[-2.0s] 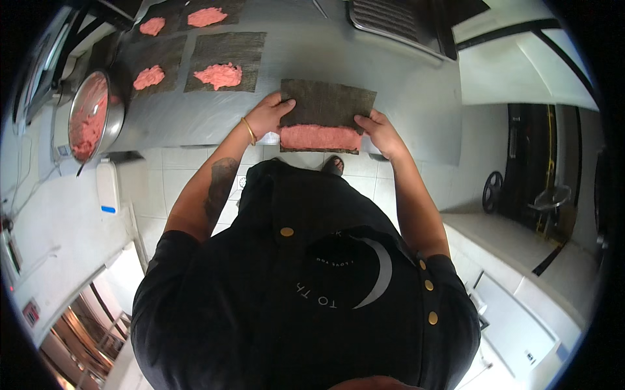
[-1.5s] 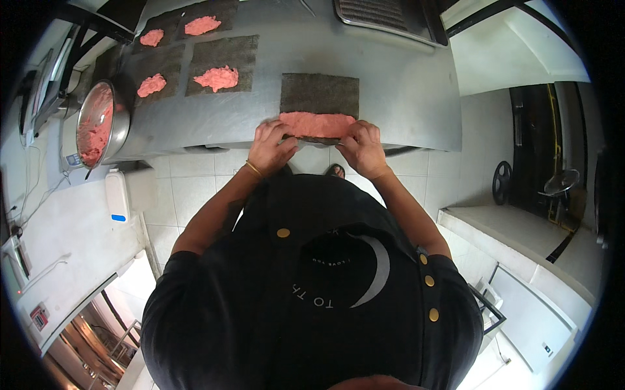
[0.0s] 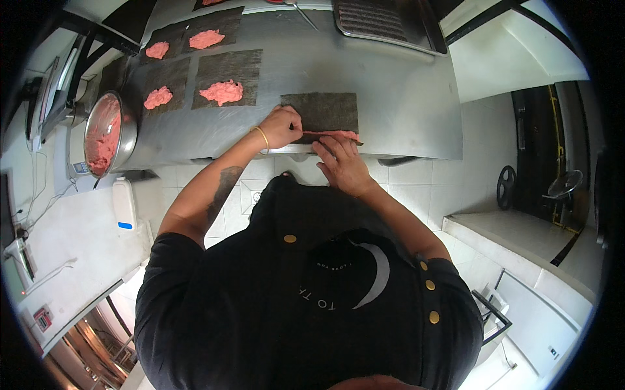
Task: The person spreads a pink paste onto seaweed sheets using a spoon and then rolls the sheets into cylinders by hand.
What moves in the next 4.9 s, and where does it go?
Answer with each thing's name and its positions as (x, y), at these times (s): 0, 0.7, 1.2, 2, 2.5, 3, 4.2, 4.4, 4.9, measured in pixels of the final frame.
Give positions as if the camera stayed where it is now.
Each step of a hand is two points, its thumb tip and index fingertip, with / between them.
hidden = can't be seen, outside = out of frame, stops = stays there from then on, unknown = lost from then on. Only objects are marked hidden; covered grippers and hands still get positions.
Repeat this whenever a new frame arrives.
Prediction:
left hand: (298, 134)/(296, 134) (310, 155)/(313, 134) (315, 149)/(318, 129) (314, 143)/(318, 128) (298, 146)/(301, 129) (320, 139)/(322, 128) (315, 138)/(314, 123) (304, 140)/(305, 126) (303, 143)/(304, 123)
right hand: (320, 166)/(315, 144) (313, 160)/(314, 132) (324, 157)/(330, 128) (331, 146)/(329, 130) (351, 145)/(349, 128) (333, 141)/(330, 129) (340, 139)/(340, 126) (341, 138)/(341, 126) (333, 141)/(334, 125)

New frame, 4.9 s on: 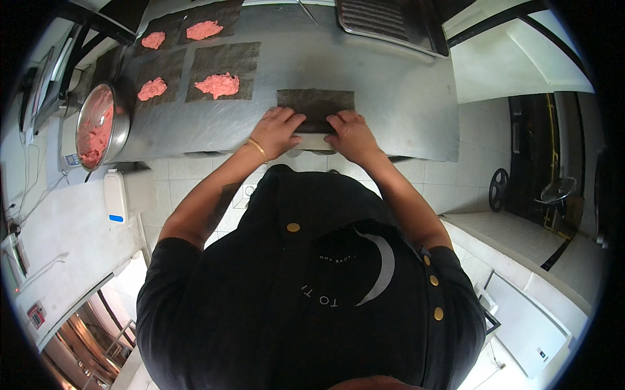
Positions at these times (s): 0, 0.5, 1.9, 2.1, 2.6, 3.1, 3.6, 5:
left hand: (298, 139)/(300, 119) (310, 138)/(309, 124) (309, 135)/(312, 122) (304, 136)/(307, 121) (302, 140)/(302, 125) (303, 142)/(303, 125) (325, 141)/(324, 127) (292, 143)/(294, 129)
right hand: (329, 138)/(330, 122) (321, 139)/(324, 126) (321, 136)/(321, 122) (335, 139)/(335, 123) (335, 140)/(337, 125) (334, 140)/(337, 127) (344, 142)/(343, 118) (330, 144)/(328, 127)

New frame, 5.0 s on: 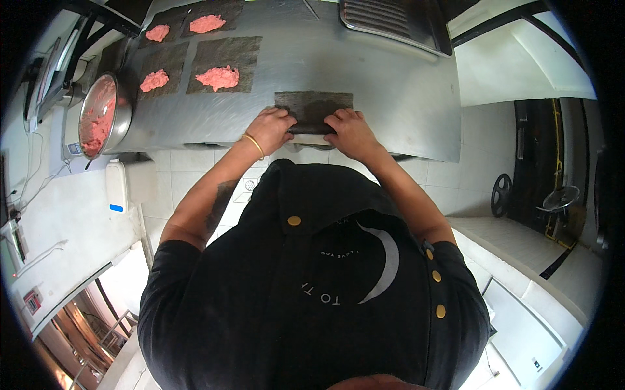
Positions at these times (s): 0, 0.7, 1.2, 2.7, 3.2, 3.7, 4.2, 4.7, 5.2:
left hand: (290, 137)/(293, 123) (302, 140)/(302, 125) (307, 139)/(305, 122) (308, 136)/(312, 122) (307, 132)/(310, 121) (303, 128)/(310, 117) (303, 127)/(311, 114) (308, 122)/(312, 106) (292, 121)/(294, 104)
right hand: (329, 139)/(327, 122) (320, 140)/(321, 125) (316, 141)/(319, 123) (327, 138)/(324, 123) (324, 132)/(322, 118) (326, 129)/(320, 113) (326, 129)/(320, 111) (327, 124)/(322, 105) (326, 120)/(323, 103)

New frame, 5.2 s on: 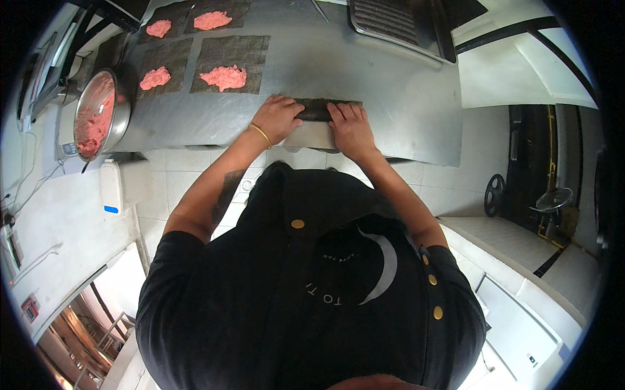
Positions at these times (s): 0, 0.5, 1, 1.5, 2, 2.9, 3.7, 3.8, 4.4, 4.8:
left hand: (300, 123)/(301, 106) (311, 125)/(311, 113) (296, 130)/(292, 113) (305, 131)/(295, 116) (309, 135)/(286, 108) (298, 138)/(270, 103) (296, 139)/(270, 106) (298, 139)/(270, 111) (299, 137)/(269, 107) (295, 140)/(275, 103)
right hand: (333, 123)/(331, 106) (326, 125)/(323, 110) (351, 118)/(345, 102) (324, 101)/(314, 83) outside (282, 133)/(282, 119) outside outside outside (325, 98)/(327, 87)

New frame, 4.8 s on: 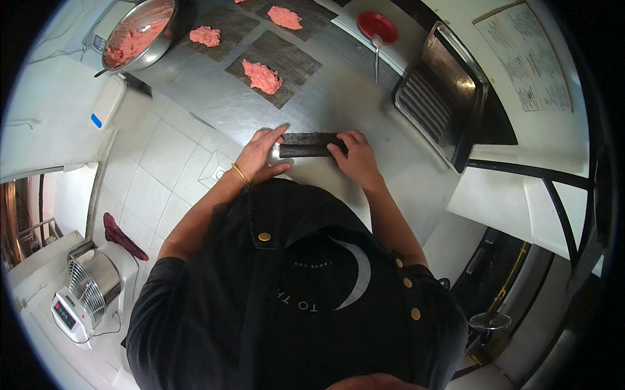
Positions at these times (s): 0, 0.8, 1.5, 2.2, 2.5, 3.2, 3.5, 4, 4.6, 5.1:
seaweed sheet with pink paste filling: (313, 147) (316, 146) (315, 143) (321, 138) (358, 121) (344, 159) (372, 158) (376, 168) (373, 169) (371, 167)
left hand: (286, 166)/(288, 126) (292, 163)/(293, 131) (303, 152)/(303, 139) (306, 142)/(307, 135) (345, 118)/(348, 111) (330, 154)/(337, 144) (360, 155)/(363, 148) (366, 164)/(371, 158) (358, 164)/(369, 153) (364, 164)/(365, 160)
right hand: (332, 145)/(340, 136) (333, 154)/(346, 137) (321, 152)/(321, 137) (332, 147)/(331, 132) (363, 131)/(366, 119) (350, 169)/(355, 157) (373, 168)/(380, 156) (375, 178)/(381, 168) (382, 180)/(388, 172) (371, 173)/(376, 164)

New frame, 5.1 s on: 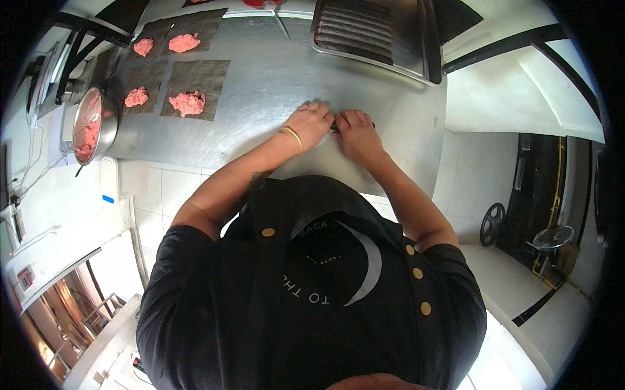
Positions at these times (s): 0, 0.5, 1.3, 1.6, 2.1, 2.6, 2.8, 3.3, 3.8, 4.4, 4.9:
seaweed sheet with pink paste filling: (334, 124) (279, 131) (261, 137) (258, 139) (253, 141) (250, 141) (242, 148) (227, 158) (186, 174) (155, 186) (148, 200)
left hand: (324, 125)/(326, 120) (261, 136)/(263, 125) (239, 150)/(237, 136) (255, 150)/(254, 130) (276, 145)/(275, 131) (237, 153)/(235, 137) (233, 159)/(232, 144) (217, 174)/(219, 167) (174, 174)/(176, 170) (143, 189)/(145, 191) (152, 197)/(149, 192)
right hand: (336, 131)/(338, 118) (294, 137)/(293, 123) (287, 143)/(283, 124) (322, 136)/(324, 110) (287, 147)/(284, 127) (270, 150)/(269, 136) (255, 155)/(254, 143) (232, 166)/(226, 156) (201, 182)/(196, 167) (189, 194)/(175, 180) (160, 230)/(121, 223)

